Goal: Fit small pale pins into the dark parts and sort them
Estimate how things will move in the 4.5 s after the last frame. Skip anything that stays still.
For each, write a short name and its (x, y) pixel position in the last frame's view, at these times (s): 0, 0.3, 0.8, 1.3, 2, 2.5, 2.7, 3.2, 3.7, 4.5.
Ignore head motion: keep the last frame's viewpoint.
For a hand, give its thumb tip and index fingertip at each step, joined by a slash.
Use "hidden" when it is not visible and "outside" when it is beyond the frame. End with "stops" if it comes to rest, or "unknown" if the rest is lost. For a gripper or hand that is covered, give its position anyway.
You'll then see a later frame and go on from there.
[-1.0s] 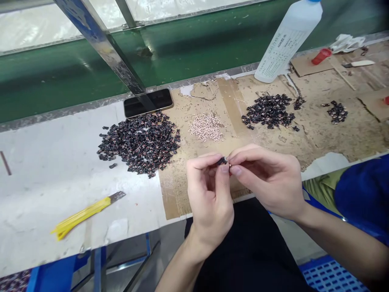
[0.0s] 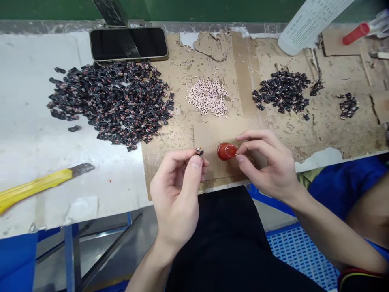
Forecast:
small dark plastic part: (199, 152) (199, 155) (252, 171) (254, 176) (253, 174) (262, 166) hidden hidden hidden hidden
small pale pin: (235, 156) (234, 155) (266, 169) (261, 175) (256, 173) hidden hidden hidden hidden hidden
left hand: (199, 158)/(200, 156) (195, 160)/(199, 162) (246, 170)/(250, 182) (249, 175)/(248, 190) (246, 171)/(246, 188) (260, 166)/(255, 183) (262, 160)/(253, 173) (153, 108)/(160, 109) (141, 104)/(148, 103) (203, 117)/(205, 107)
right hand: (239, 157)/(237, 156) (239, 157)/(237, 157) (267, 168)/(267, 172) (258, 176)/(263, 178) (254, 175)/(257, 167) (252, 171)/(264, 165) (262, 165)/(265, 165) (285, 101)/(276, 104) (217, 104)/(208, 110) (238, 90)/(235, 90)

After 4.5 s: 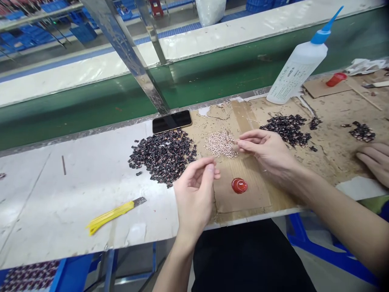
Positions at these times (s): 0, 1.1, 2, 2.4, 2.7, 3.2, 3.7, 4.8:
small pale pin: hidden hidden hidden (243, 173) (247, 180) (251, 187) stops
left hand: (214, 166)/(215, 160) (220, 162)/(222, 156) (233, 164)/(240, 164) (236, 176)/(243, 175) (240, 182)/(247, 183) (242, 188)/(252, 189) (244, 191)/(248, 189) (223, 194)/(220, 189)
right hand: (237, 143)/(236, 141) (230, 144)/(226, 142) (240, 164)/(237, 154) (244, 177)/(245, 159) (246, 183)/(247, 180) (251, 189)/(250, 189) (250, 189)/(250, 192) (255, 191)/(251, 191)

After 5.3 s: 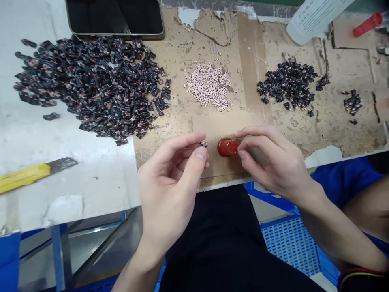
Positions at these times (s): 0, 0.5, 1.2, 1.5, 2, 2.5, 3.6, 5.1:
small dark plastic part: (204, 144) (252, 158) (255, 160) (256, 158) (276, 155) (261, 133) hidden hidden
small pale pin: (237, 151) (266, 159) (261, 162) (260, 159) hidden hidden hidden hidden
left hand: (203, 149)/(204, 138) (248, 158)/(249, 152) (248, 161)/(250, 156) (253, 157)/(251, 153) (281, 159)/(265, 169) (252, 133)/(233, 114) (136, 89)/(132, 88) (245, 140)/(273, 127)
right hand: (243, 153)/(239, 153) (265, 158)/(269, 161) (259, 167)/(266, 168) (258, 163)/(263, 165) (261, 163)/(290, 157) (266, 139)/(273, 130) (218, 89)/(208, 101) (268, 126)/(289, 103)

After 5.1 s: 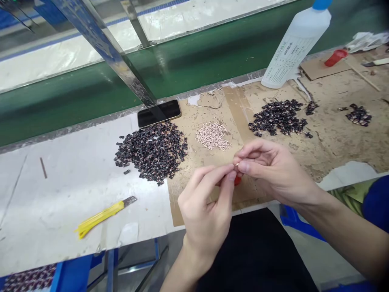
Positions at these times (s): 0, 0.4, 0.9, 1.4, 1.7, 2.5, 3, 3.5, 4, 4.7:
small pale pin: (237, 165) (238, 164) (239, 163) (246, 168) (248, 170) (246, 173) (244, 176) stops
left hand: (229, 177)/(237, 170) (225, 170)/(233, 170) (229, 169)/(241, 168) (222, 169)/(224, 170) (224, 171)/(226, 172) (213, 150)/(217, 149) (224, 178)/(220, 173) (222, 179)/(221, 173) (220, 179)/(222, 174) (218, 182)/(217, 180)
right hand: (235, 169)/(242, 157) (234, 175)/(240, 159) (235, 164)/(236, 165) (255, 169)/(254, 171) (252, 171)/(250, 172) (255, 166)/(255, 169) (248, 177)/(246, 177) (246, 180)/(243, 179) stops

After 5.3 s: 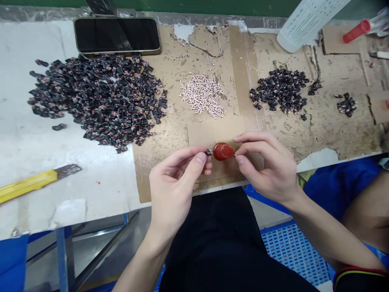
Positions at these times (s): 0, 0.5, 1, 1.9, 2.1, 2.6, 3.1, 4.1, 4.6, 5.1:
small dark plastic part: (208, 152) (250, 169) (250, 171) (272, 161) (306, 168) (283, 160) (286, 142) hidden hidden hidden
small pale pin: (235, 156) (259, 168) (256, 170) hidden hidden hidden hidden hidden hidden hidden
left hand: (206, 154)/(208, 151) (248, 166)/(250, 164) (248, 168)/(251, 168) (278, 161)/(268, 164) (330, 167)/(292, 172) (279, 165)/(276, 167) (286, 153)/(274, 137) (155, 116)/(160, 113) (183, 117)/(177, 106) (222, 111)/(229, 108)
right hand: (239, 156)/(237, 157) (257, 168)/(263, 172) (256, 171)/(259, 175) (268, 171)/(297, 168) (288, 175)/(314, 178) (276, 168)/(313, 154) (289, 142)/(297, 141) (213, 101)/(206, 110) (214, 97)/(203, 101) (234, 85)/(228, 92)

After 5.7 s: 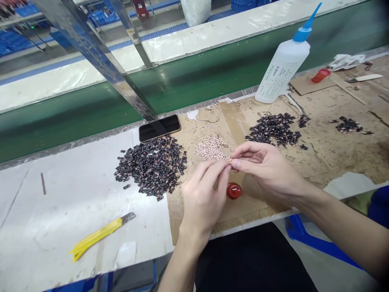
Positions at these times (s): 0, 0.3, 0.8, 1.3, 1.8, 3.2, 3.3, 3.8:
small dark plastic part: hidden hidden hidden hidden (209, 203) (242, 211) stops
small pale pin: (230, 161) (236, 171) (243, 186) (245, 193) (240, 194) (247, 209) (246, 209) (245, 213)
left hand: (225, 167)/(232, 163) (230, 174)/(236, 175) (232, 190)/(240, 189) (217, 205)/(216, 200) (212, 206)/(212, 195) (246, 217)/(242, 207) (245, 218)/(241, 208) (241, 220)/(242, 220)
right hand: (229, 170)/(231, 159) (235, 176)/(233, 168) (243, 187)/(245, 190) (249, 193)/(247, 194) (247, 195)/(241, 195) (248, 208)/(248, 211) (248, 209)/(248, 211) (246, 215)/(242, 216)

